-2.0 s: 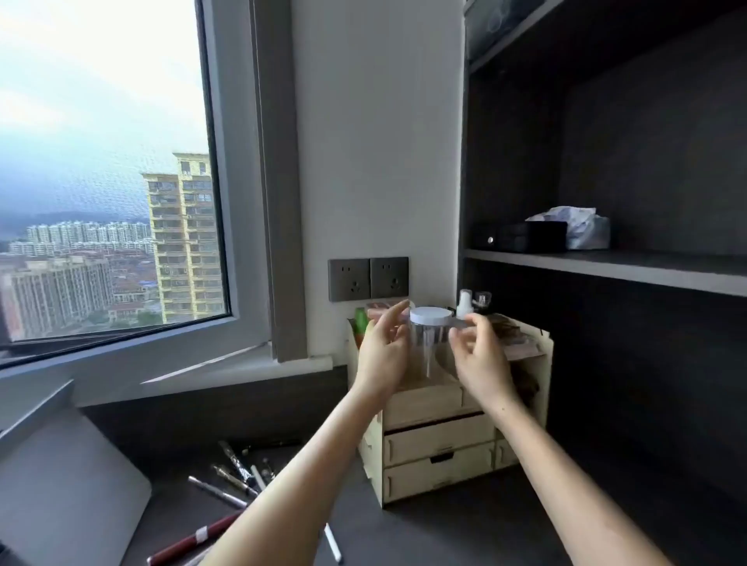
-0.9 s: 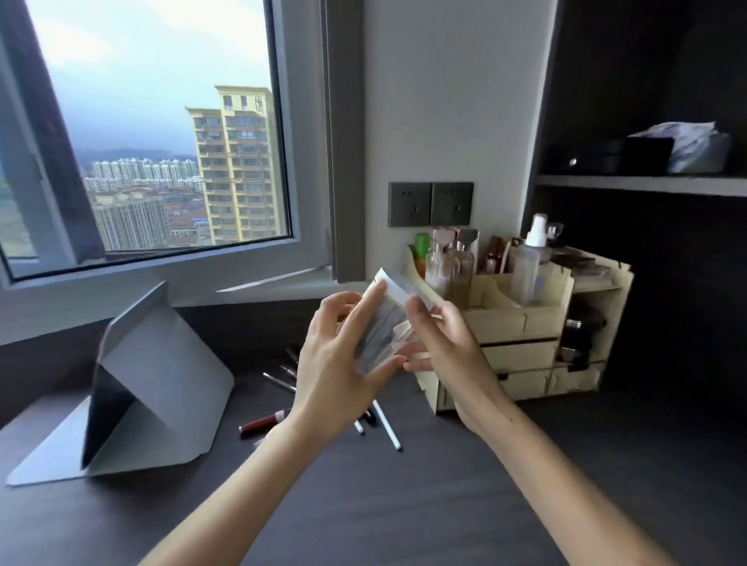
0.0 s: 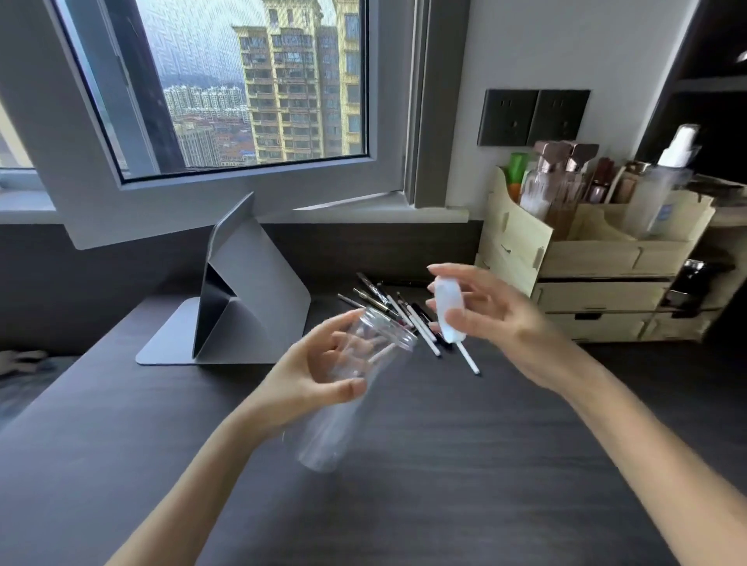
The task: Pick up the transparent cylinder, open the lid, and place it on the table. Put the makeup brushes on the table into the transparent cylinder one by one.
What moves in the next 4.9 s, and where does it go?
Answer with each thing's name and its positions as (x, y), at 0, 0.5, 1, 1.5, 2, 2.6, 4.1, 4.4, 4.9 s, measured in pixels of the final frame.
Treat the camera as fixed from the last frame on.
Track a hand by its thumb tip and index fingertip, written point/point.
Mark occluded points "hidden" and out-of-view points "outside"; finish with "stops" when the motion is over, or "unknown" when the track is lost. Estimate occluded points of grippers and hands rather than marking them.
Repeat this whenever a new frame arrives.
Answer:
transparent cylinder jar: (350, 391) (321, 343) (318, 343) (319, 341) (328, 337) (279, 325) (321, 338) (304, 338) (321, 337)
white round lid: (448, 309) (515, 371) (501, 368) stops
white makeup brush: (463, 351) (463, 351) (463, 351) (445, 285) (356, 328) (291, 338) hidden hidden hidden
dark red makeup pen: (360, 331) (360, 331) (360, 331) (360, 331) (360, 331) (352, 334) (335, 338) (322, 332) (320, 358)
thick black makeup pen: hidden (428, 323) (428, 323) (428, 323) (428, 323) (428, 323) (428, 323) (430, 311) (350, 303)
left hand: (370, 387)/(369, 314) (329, 334)/(293, 285) (338, 353)/(293, 284) (344, 354)/(299, 285) (353, 361)/(320, 294) (295, 324)/(245, 281) (343, 354)/(301, 299) (329, 348)/(281, 292) (344, 358)/(308, 298)
right hand: (437, 314)/(424, 270) (502, 379)/(528, 374) (445, 300)/(455, 300) (459, 247)/(455, 226) (374, 296)/(381, 285) (356, 321)/(354, 318) (434, 310)/(436, 308) (440, 320)/(440, 320) (341, 301)/(352, 308)

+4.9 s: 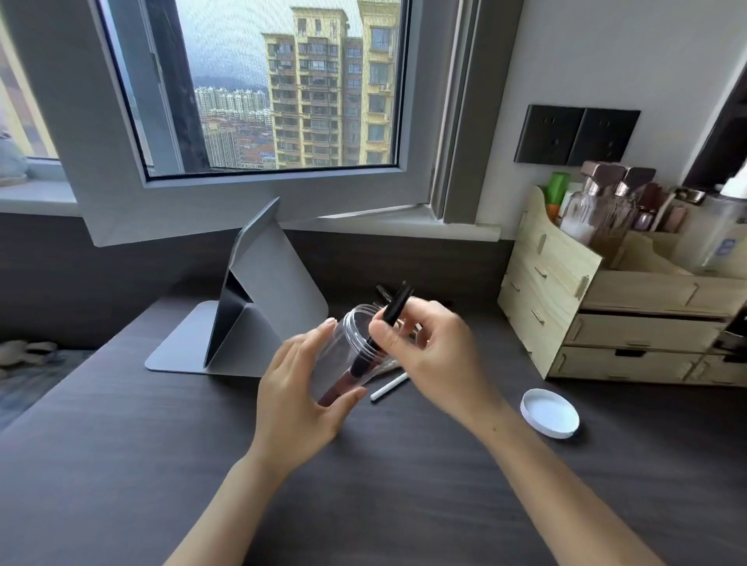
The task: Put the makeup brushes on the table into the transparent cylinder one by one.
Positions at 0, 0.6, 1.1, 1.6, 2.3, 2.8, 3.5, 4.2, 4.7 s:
transparent cylinder jar: (344, 359) (317, 347) (314, 348) (344, 354) (297, 346) (313, 347) (339, 356) (312, 345) (325, 352)
dark red makeup pen: (343, 384) (341, 339) (347, 352) (353, 364) hidden hidden hidden hidden hidden
thick black makeup pen: (383, 327) (331, 370) (329, 358) (324, 366) (316, 378) (322, 373) hidden hidden hidden
pale pink makeup pen: (396, 365) (396, 365) (374, 365) (362, 328) (297, 347) (304, 348) (337, 369) (308, 330) hidden
silver makeup pencil: (358, 348) (358, 348) (358, 348) (358, 348) (358, 348) (425, 265) (361, 364) (333, 345) (344, 352)
thin black eyeliner pen: (424, 300) (424, 300) (424, 300) (424, 300) (424, 300) (424, 300) (424, 300) (424, 300) (453, 277)
left hand: (368, 384)/(334, 316) (340, 363)/(291, 301) (337, 363)/(290, 302) (361, 386)/(327, 312) (324, 352)/(266, 300) (337, 361)/(284, 302) (365, 387)/(322, 314) (340, 365)/(286, 305) (349, 371)/(299, 308)
right hand: (371, 322)/(382, 331) (447, 324)/(439, 332) (391, 349)/(392, 348) (420, 305)/(395, 299) (363, 342)/(380, 342) (420, 287)/(409, 293) (369, 320)/(345, 333) (443, 301)/(437, 299) (435, 305)/(434, 301)

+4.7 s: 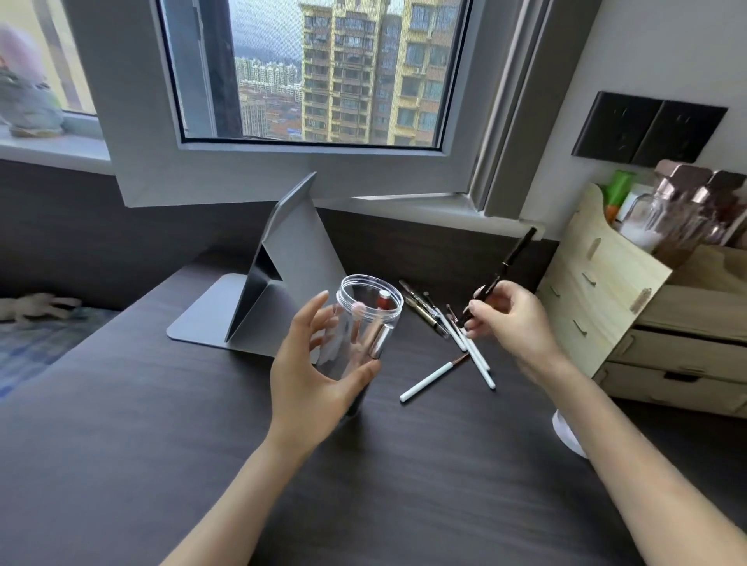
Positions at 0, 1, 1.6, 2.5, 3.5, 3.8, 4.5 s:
transparent cylinder jar: (356, 342) (350, 347) (338, 339) (387, 371) (383, 356) (364, 339) (358, 338)
pale pink makeup pen: hidden hidden hidden (381, 393) (382, 379) (372, 357) (368, 354)
silver makeup pencil: (376, 344) (373, 343) (361, 331) hidden hidden hidden hidden
thin black eyeliner pen: (498, 275) (363, 313) hidden hidden hidden hidden hidden
gold makeup pen with clear cap: (425, 315) (425, 315) (422, 294) (486, 326) (374, 358) (353, 349) (343, 351)
dark and silver makeup pen with clear cap: (419, 300) (419, 300) (419, 300) (419, 300) (419, 300) (419, 300) (434, 269)
left hand: (378, 365)/(333, 293) (378, 368)/(326, 291) (365, 355)/(312, 287) (398, 398)/(388, 312) (391, 393)/(372, 304) (381, 382)/(354, 296) (380, 377)/(344, 290)
right hand: (472, 303)/(471, 299) (463, 296)/(454, 303) (433, 311)/(434, 323) (423, 337)/(426, 344) (429, 309)/(431, 317) (429, 301)/(434, 306) (465, 294)/(456, 294)

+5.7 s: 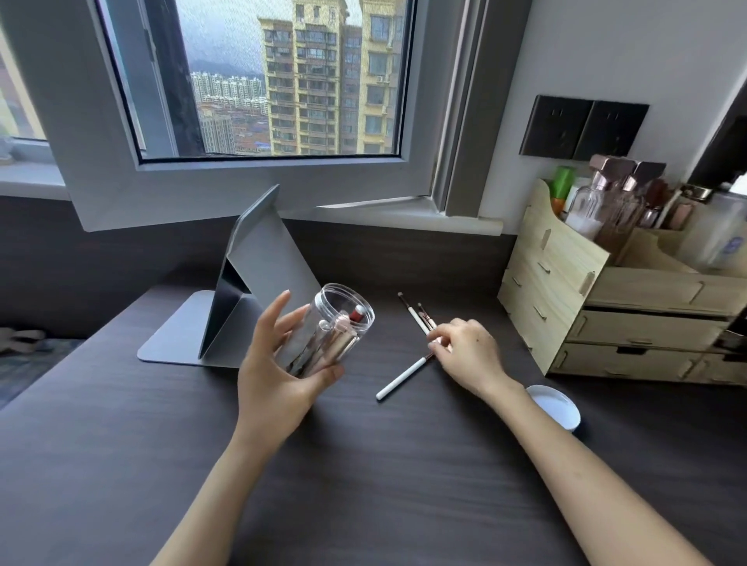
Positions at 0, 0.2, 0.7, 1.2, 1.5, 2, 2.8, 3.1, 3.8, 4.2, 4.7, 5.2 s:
transparent cylinder jar: (320, 338) (322, 338) (343, 351) (351, 358) (341, 349) (337, 344) (347, 356) (339, 346) (338, 346) (349, 355) (341, 348) (337, 344)
pale pink makeup pen: (330, 352) (333, 350) (346, 375) (352, 381) (344, 370) (339, 365) (351, 378) (344, 366) (345, 366) (354, 376) (347, 369) (343, 364)
white makeup brush: (405, 376) (391, 377) (407, 353) (336, 387) hidden hidden hidden hidden hidden hidden hidden hidden
white makeup brush: (418, 319) (418, 319) (418, 319) (418, 319) (418, 319) (402, 315) (389, 332) (332, 357) hidden hidden hidden hidden
white makeup brush: (430, 321) (430, 321) (430, 321) (430, 321) (430, 321) (430, 321) (430, 321) (430, 321) (457, 300) (408, 304) (345, 359) hidden
white makeup brush: (439, 347) (439, 347) (439, 347) (439, 347) (439, 347) (439, 347) (439, 347) (439, 347) (439, 347) (439, 347) (439, 347) (433, 332)
left hand: (343, 374)/(299, 297) (343, 374)/(301, 296) (354, 388)/(330, 305) (361, 393)/(336, 305) (355, 383)/(320, 299) (352, 379)/(314, 296) (364, 392)/(333, 304) (357, 384)/(317, 299) (358, 382)/(317, 298) (366, 391)/(330, 303) (360, 388)/(322, 301) (357, 382)/(317, 297)
right hand: (431, 339)/(428, 335) (420, 367)/(422, 370) (467, 329)/(462, 333) (423, 328)/(405, 330) (446, 340)/(447, 344) (415, 319)/(416, 317) (374, 315)/(370, 320) (454, 299)/(447, 313) (452, 307)/(455, 312) (367, 310)/(371, 306) (413, 271)/(411, 287) (443, 332)/(447, 334)

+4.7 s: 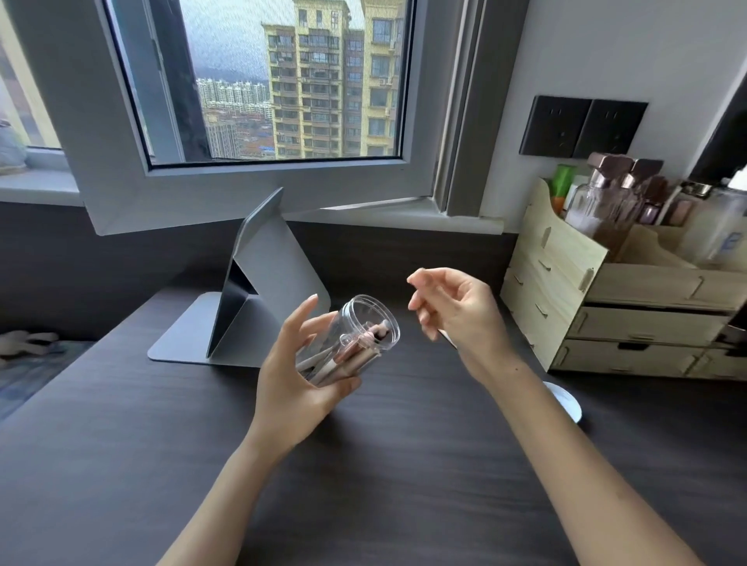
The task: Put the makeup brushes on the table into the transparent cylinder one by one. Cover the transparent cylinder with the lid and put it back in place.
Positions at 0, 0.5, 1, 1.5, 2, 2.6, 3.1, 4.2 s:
transparent cylinder jar: (344, 344) (340, 341) (347, 345) (352, 362) (365, 372) (364, 374) (362, 380) (371, 389)
white round lid: (563, 403) (563, 403) (563, 403) (563, 403) (509, 387) (475, 315) (356, 351) (377, 357)
white makeup brush: (448, 338) (435, 330) (390, 296) (368, 330) (375, 336) (364, 347) hidden hidden
left hand: (363, 384)/(325, 299) (360, 378)/(320, 296) (365, 382)/(327, 299) (380, 391)/(331, 301) (380, 383)/(340, 290) (383, 349)/(358, 274) (376, 389)/(360, 333) (381, 398)/(367, 346)
right hand: (413, 269)/(411, 285) (445, 331)/(450, 332) (386, 291)/(384, 291) (440, 324)/(438, 317) (472, 373)/(478, 343) (430, 285)/(445, 268) (366, 336)/(390, 314) (347, 358)/(341, 294)

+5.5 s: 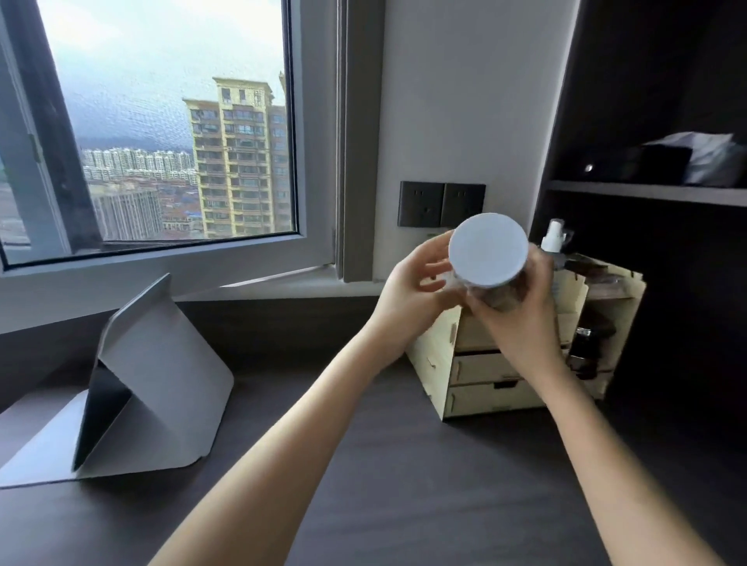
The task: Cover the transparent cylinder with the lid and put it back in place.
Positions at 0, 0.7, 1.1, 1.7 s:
transparent cylinder jar: (495, 284) (517, 265) (509, 260) (530, 267)
white round lid: (488, 250) (535, 221) (518, 207) (561, 224)
left hand: (462, 294)/(461, 239) (473, 253)/(510, 211) (460, 252)/(493, 202) (474, 276)/(495, 268)
right hand: (459, 290)/(506, 242) (488, 272)/(540, 253) (482, 264)/(528, 246) (505, 272)/(550, 270)

